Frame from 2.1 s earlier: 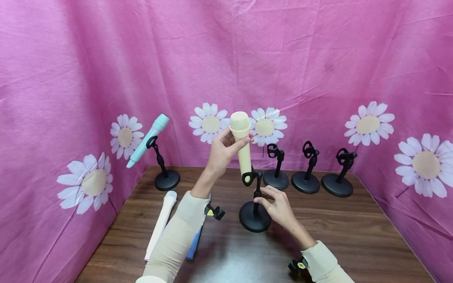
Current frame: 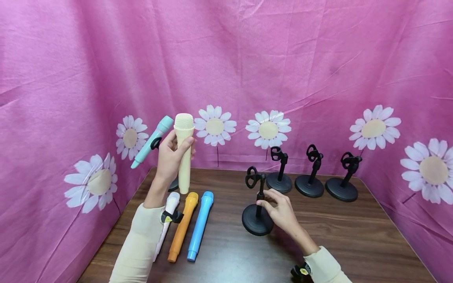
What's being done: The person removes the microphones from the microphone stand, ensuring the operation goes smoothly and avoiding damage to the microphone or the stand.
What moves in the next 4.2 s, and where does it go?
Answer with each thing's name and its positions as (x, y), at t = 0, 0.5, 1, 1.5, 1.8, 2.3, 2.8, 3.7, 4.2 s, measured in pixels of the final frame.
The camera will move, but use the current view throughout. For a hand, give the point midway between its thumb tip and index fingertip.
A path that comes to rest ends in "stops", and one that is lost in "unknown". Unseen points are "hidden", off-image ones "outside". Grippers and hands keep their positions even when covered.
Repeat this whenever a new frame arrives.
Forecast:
cream yellow microphone: (185, 154) (167, 163) (155, 176) (150, 190) (148, 199) (145, 209) (145, 216) stops
left hand: (194, 135) (177, 143) (166, 158) (162, 170) (161, 179) (156, 190) (155, 200) (158, 205) (157, 201)

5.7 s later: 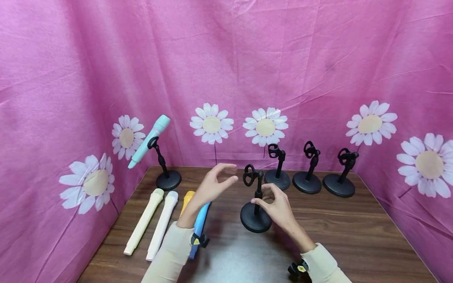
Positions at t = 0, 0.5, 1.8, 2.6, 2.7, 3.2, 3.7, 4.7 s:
left hand: (241, 173) (259, 174) stops

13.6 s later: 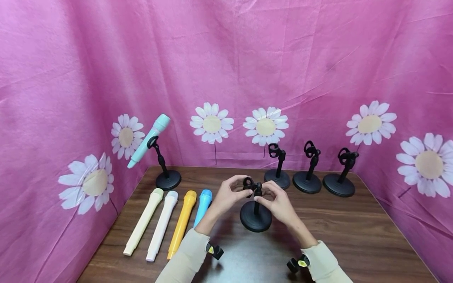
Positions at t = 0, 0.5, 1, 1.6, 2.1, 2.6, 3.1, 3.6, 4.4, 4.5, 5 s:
black microphone stand: (257, 202) (257, 203) (256, 203) (257, 202) (256, 202) (255, 192) (251, 178) (250, 169) stops
left hand: (256, 186) (255, 185) (255, 186) (255, 185) (255, 185) (252, 175) (249, 160) (248, 152) stops
right hand: (260, 196) (259, 194) (259, 196) (258, 205) (258, 205) (257, 195) (254, 179) (253, 170) stops

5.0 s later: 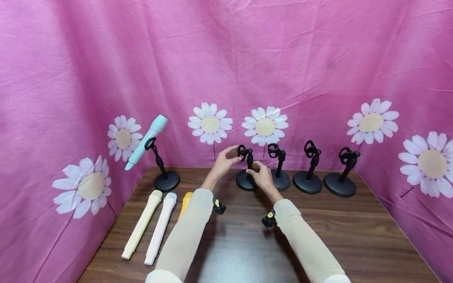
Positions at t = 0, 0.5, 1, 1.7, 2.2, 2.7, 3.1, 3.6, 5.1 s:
mint green microphone: (147, 141) (147, 141) (147, 141) (147, 140) (147, 140) (148, 142) (150, 137) (161, 134) (220, 147)
black microphone stand: (161, 165) (161, 165) (161, 165) (161, 165) (160, 165) (160, 166) (163, 163) (176, 162) (224, 181)
left hand: (244, 152) (230, 154) (193, 150) (154, 140) (151, 139) (152, 141) (157, 137) (170, 134) (227, 148)
right hand: (253, 168) (253, 171) (226, 175) (193, 170) (187, 169) (189, 170) (191, 168) (187, 162) (224, 178)

